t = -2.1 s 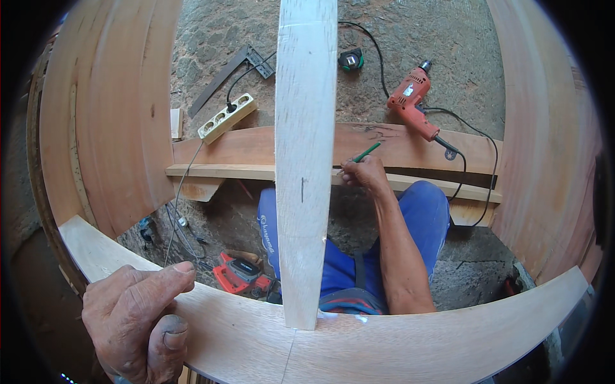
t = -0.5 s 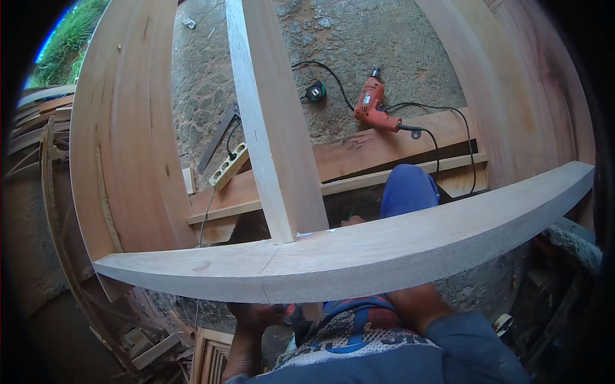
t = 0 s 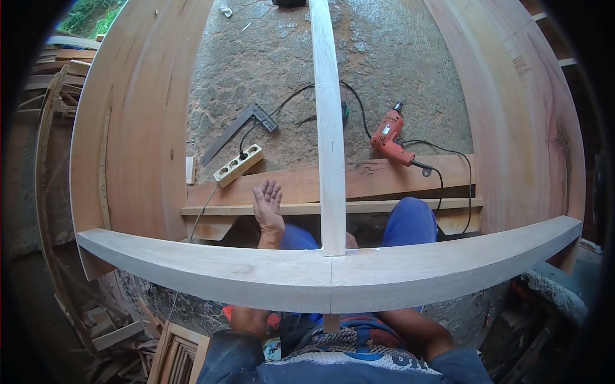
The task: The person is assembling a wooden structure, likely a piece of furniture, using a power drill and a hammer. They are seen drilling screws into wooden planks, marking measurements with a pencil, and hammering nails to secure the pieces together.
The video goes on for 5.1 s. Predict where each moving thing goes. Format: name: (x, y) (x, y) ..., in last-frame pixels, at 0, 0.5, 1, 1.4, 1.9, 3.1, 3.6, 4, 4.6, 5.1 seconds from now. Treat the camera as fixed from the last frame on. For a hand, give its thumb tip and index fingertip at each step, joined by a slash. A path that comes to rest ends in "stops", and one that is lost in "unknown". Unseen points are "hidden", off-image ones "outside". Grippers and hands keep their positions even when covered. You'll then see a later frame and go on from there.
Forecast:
left hand: (252, 189)/(265, 180) (260, 219)/(272, 210) (257, 255)/(268, 243) (259, 252)/(270, 242) (265, 246)/(276, 235) (267, 251)/(280, 240) (269, 201)/(277, 183) (337, 282)/(335, 254) (352, 311)/(354, 283) (263, 341)/(241, 316)
right hand: (333, 239)/(328, 228) (324, 271)/(330, 245) (311, 277)/(334, 240) (316, 302)/(330, 246) (319, 296)/(335, 241) (322, 296)/(335, 238) (342, 258)/(344, 226) (402, 218)/(401, 183) (396, 160)/(399, 130) (410, 268)/(410, 255)

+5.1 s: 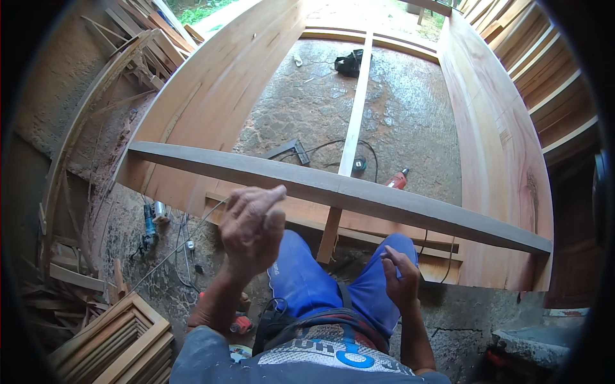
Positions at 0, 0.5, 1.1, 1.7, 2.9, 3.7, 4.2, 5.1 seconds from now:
left hand: (285, 211)/(280, 188) (298, 147)/(281, 167) (289, 174)/(275, 187) (300, 163)/(288, 187) (303, 167)/(278, 162) (340, 31)/(326, 41) (355, 38)/(351, 49) (364, 40)/(365, 47)
right hand: (387, 260)/(388, 248) (434, 239)/(435, 206) (419, 251)/(424, 226) (463, 220)/(456, 181) (521, 96)/(520, 88) (502, 114)/(499, 108) (454, 62)/(451, 67) (358, 62)/(362, 62)

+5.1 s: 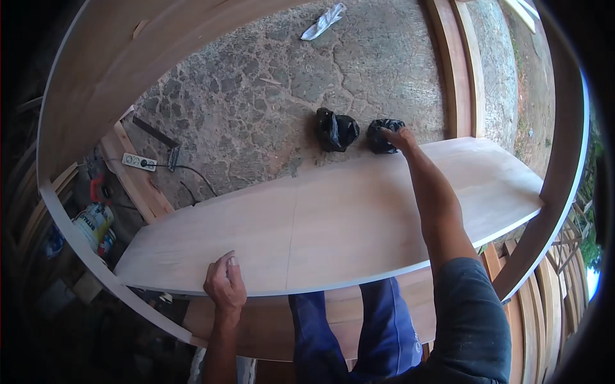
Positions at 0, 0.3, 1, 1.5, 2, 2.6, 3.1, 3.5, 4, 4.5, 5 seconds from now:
small black plastic bag: (336, 131) (336, 131) (336, 131) (332, 128) (319, 136) (334, 132) (353, 121) (338, 141) (341, 142) (349, 137) (354, 135)
larger black plastic bag: (385, 136) (381, 129) (367, 127) (359, 121) stops
left hand: (231, 261)/(231, 255) (231, 264)/(231, 255) (234, 263)/(232, 256) (236, 263)/(232, 254) (239, 261)/(235, 252) (248, 260)/(237, 254) (248, 258)/(238, 253) (241, 260)/(234, 254) (241, 259)/(235, 252) (240, 261)/(235, 253) (246, 259)/(239, 252)
right hand: (384, 133)/(394, 137) (352, 118)/(355, 118) (371, 126)/(375, 126) (321, 141)/(329, 139) (314, 150)/(312, 147) (333, 124)/(331, 119) (345, 124)/(352, 120) (341, 136)/(339, 134) (344, 154)/(344, 150) (354, 134)/(362, 123) (350, 130)/(353, 127)

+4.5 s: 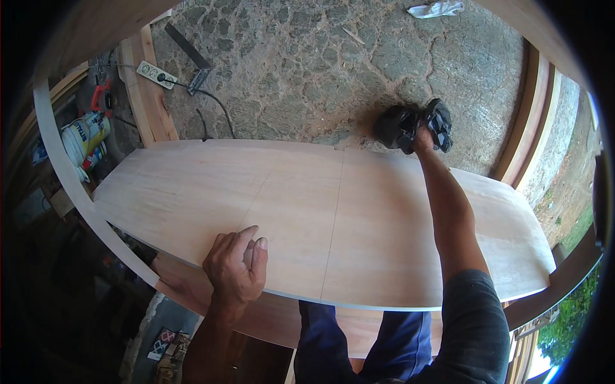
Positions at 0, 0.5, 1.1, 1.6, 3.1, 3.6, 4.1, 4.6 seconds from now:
small black plastic bag: (397, 128) (398, 127) (384, 136) (378, 147) (385, 161) stops
handful of nails: hidden hidden hidden (409, 146) (357, 258) (300, 337) (294, 356) (224, 310)
left hand: (260, 242)/(254, 228) (267, 242)/(261, 229) (263, 237)/(256, 231) (274, 221)/(266, 214) (368, 247)/(374, 239) (311, 335)/(314, 330) (289, 355)/(300, 355) (211, 302)/(219, 305)
right hand: (405, 128)/(416, 121) (397, 121)/(401, 119) (403, 139)/(405, 140) (409, 147)/(407, 148) (432, 320)/(446, 299) (481, 317)/(486, 321) (483, 316)/(490, 311) (412, 311)/(426, 304)

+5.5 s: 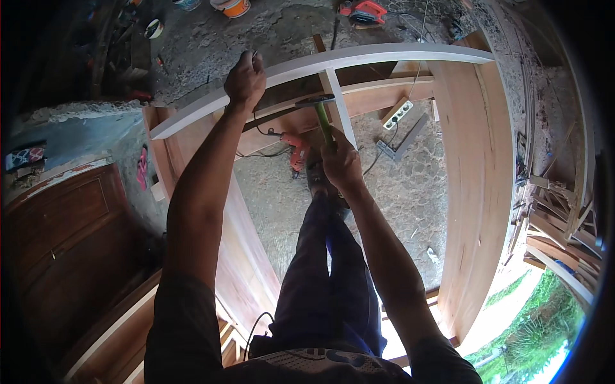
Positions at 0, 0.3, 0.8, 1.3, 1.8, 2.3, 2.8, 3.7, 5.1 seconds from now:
hammer with green handle: (324, 123) (322, 91) (316, 83) (321, 84) (311, 93) (317, 71) (346, 36) outside outside
handful of nails: (255, 56) (282, 45) (280, 50) (285, 50) (274, 47) (281, 53) (300, 48) (321, 64) (327, 68)
left hand: (262, 58)/(256, 61) (287, 47)/(284, 48) (275, 53)/(273, 53) (280, 50)/(277, 54) (282, 46)/(274, 48) (283, 51)/(277, 54) (302, 46)/(301, 55) (328, 62)/(331, 67) (327, 70)/(329, 75)
right hand: (326, 143)/(327, 126) (319, 125)/(323, 111) (315, 121)/(318, 106) (320, 125)/(321, 109) (320, 142)/(319, 123) (324, 128)/(327, 111) (370, 111)/(375, 98) (383, 40)/(386, 47) (350, 19)/(340, 14)

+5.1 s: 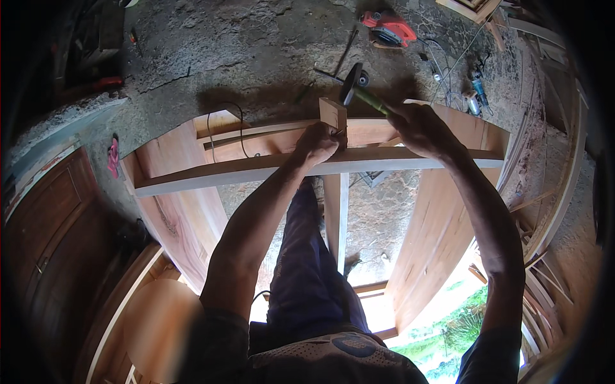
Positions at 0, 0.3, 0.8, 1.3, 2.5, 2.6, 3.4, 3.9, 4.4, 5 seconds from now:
hammer with green handle: (372, 101) (375, 97) (369, 125) (375, 125) (396, 91) (481, 66) (438, 45) (574, 113) (370, 165) (384, 131)
handful of nails: (337, 134) (336, 134) (336, 132) (333, 130) (307, 140) (307, 140) (311, 143) (314, 142) (320, 142) (315, 144)
left hand: (338, 140)/(338, 142) (334, 141)/(335, 140) (343, 139)/(338, 142) (338, 138)/(338, 143) (308, 140)/(300, 142) (308, 141)/(301, 142) (314, 143)/(305, 145) stops
right hand: (391, 119)/(381, 100) (390, 126)/(378, 98) (387, 148)/(377, 122) (390, 146)/(382, 118) (405, 143)/(405, 105) (450, 128)/(476, 85) (408, 155)/(410, 122) (437, 135)/(447, 95) (383, 182)/(386, 143) (383, 174)/(390, 165)

